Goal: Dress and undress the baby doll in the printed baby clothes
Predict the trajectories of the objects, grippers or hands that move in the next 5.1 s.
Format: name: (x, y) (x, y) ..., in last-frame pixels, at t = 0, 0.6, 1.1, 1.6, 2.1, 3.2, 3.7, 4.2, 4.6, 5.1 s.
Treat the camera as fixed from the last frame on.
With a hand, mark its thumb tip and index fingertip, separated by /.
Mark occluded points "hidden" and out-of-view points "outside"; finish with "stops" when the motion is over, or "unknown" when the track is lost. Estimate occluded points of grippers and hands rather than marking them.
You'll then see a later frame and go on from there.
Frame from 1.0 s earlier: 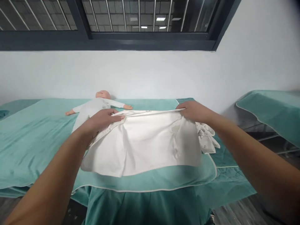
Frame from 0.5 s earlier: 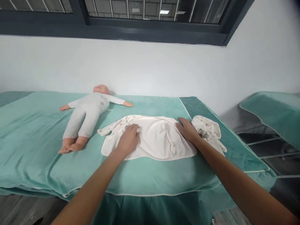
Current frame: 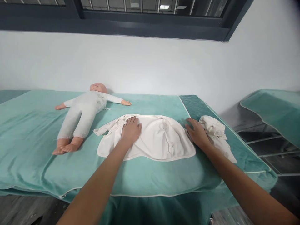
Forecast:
white printed baby shirt: (148, 137) (148, 131) (149, 123) (148, 123) (146, 123) (145, 123) (145, 122) (146, 121) (146, 118) (151, 120)
left hand: (140, 124)/(139, 120) (141, 115)/(139, 107) (145, 109)/(142, 105) (161, 113)/(157, 109) (164, 110)/(162, 105) (166, 114)/(167, 111) (166, 114)/(167, 112) (171, 120)/(169, 115) (157, 104)/(158, 106) (156, 107)/(155, 107)
right hand: (185, 125)/(184, 120) (173, 112)/(177, 114) (178, 105)/(179, 111) (182, 111)/(185, 114) (189, 102)/(189, 103) (187, 110)/(190, 110) (189, 108)/(189, 106) (174, 109)/(174, 110) (169, 119)/(162, 109) (164, 119)/(165, 119)

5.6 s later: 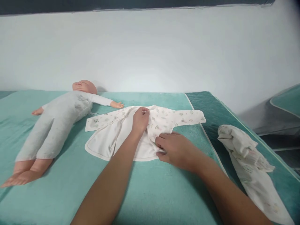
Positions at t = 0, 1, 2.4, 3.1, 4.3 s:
white printed baby shirt: (144, 133) (139, 132) (140, 132) (141, 134) (131, 138)
left hand: (149, 111)/(150, 112) (169, 125)/(171, 121) (168, 156)/(169, 156) (145, 154)/(148, 155) (99, 132)/(101, 129)
right hand: (157, 153)/(161, 150) (176, 139)/(185, 145) (167, 125)/(164, 118) (163, 134)/(159, 122) (124, 117)/(122, 115)

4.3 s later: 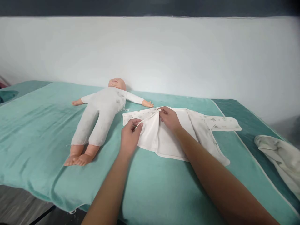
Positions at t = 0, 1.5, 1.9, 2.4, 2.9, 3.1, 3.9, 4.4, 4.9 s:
white printed baby shirt: (170, 134) (183, 131) (184, 131) (183, 129) (182, 128) (181, 128) (185, 132) (173, 138) (171, 139)
left hand: (142, 124)/(141, 122) (155, 140)/(147, 151) (150, 135)/(146, 144) (144, 113)/(144, 116) (147, 110)/(145, 110) (143, 110)/(142, 106) (153, 127)/(149, 119) (146, 136)/(143, 127) (144, 136)/(143, 128)
right hand: (161, 113)/(156, 111) (154, 117)/(153, 118) (151, 118)/(149, 113) (153, 119)/(148, 119) (151, 117)/(152, 113) (151, 118)/(155, 111) (158, 119)/(164, 112) (168, 117)/(176, 111) (166, 127)/(173, 119)

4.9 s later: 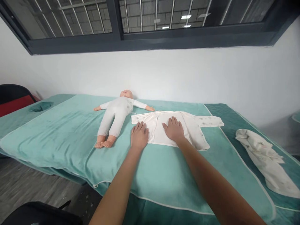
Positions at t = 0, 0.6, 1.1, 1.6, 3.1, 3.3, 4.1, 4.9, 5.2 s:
white printed baby shirt: (166, 131) (154, 121) (154, 121) (154, 121) (164, 129) (163, 129) (163, 129) (162, 126) (163, 125)
baby doll: (118, 109) (118, 109) (122, 109) (173, 116) (183, 124) (183, 124) (183, 123) (181, 121) (181, 120)
left hand: (147, 130)/(146, 125) (110, 116)/(109, 114) (114, 105)/(118, 110) (170, 114)/(168, 114) (148, 116)/(148, 117) (146, 115)/(146, 116) (150, 113)/(151, 115) (148, 114)/(149, 113) (153, 114)/(155, 114)
right hand: (164, 124)/(170, 119) (133, 104)/(137, 102) (125, 94)/(131, 96) (170, 96)/(171, 95) (151, 114)/(155, 113) (151, 115)/(158, 115) (152, 115)/(155, 112) (196, 111)/(197, 112) (192, 108)/(192, 107)

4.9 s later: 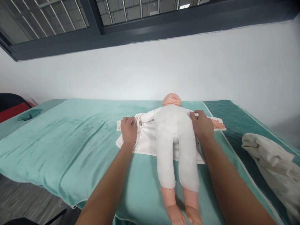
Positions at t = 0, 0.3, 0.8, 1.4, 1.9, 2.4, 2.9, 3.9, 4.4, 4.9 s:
white printed baby shirt: (150, 134) (150, 134) (146, 140) (156, 130) (155, 130) (155, 130) (187, 141) (167, 132) (158, 128) (163, 124)
baby doll: (174, 127) (173, 126) (166, 124) (166, 128) (165, 128) (164, 127) (161, 127) (157, 130) (161, 133) (161, 133)
left hand: (134, 120)/(136, 118) (139, 121)/(142, 120) (151, 107)/(152, 108) (154, 109)/(158, 108) (159, 106)/(158, 105) (162, 101)/(163, 99) (187, 112)/(190, 108) (173, 115)/(176, 113) (168, 104)/(174, 102) (152, 108)/(153, 106)
right hand: (192, 115)/(193, 115) (186, 112)/(187, 109) (175, 115)/(182, 106) (174, 117)/(177, 110) (173, 116)/(177, 110) (172, 116)/(176, 112) (173, 116)/(171, 111) unknown

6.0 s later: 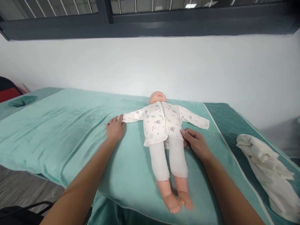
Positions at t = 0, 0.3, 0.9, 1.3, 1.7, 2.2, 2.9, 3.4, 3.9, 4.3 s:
left hand: (122, 123)/(123, 115) (115, 121)/(118, 114) (122, 131)/(124, 121) (148, 146)/(147, 144) (145, 145)/(145, 147) (152, 119)/(153, 118) (150, 116)/(153, 115) (143, 123)/(142, 120) (144, 135)/(145, 130) (141, 140)/(143, 135)
right hand: (181, 130)/(186, 141) (182, 130)/(186, 140) (189, 131)/(188, 141) (182, 145)/(182, 135) (192, 143)/(191, 133) unknown

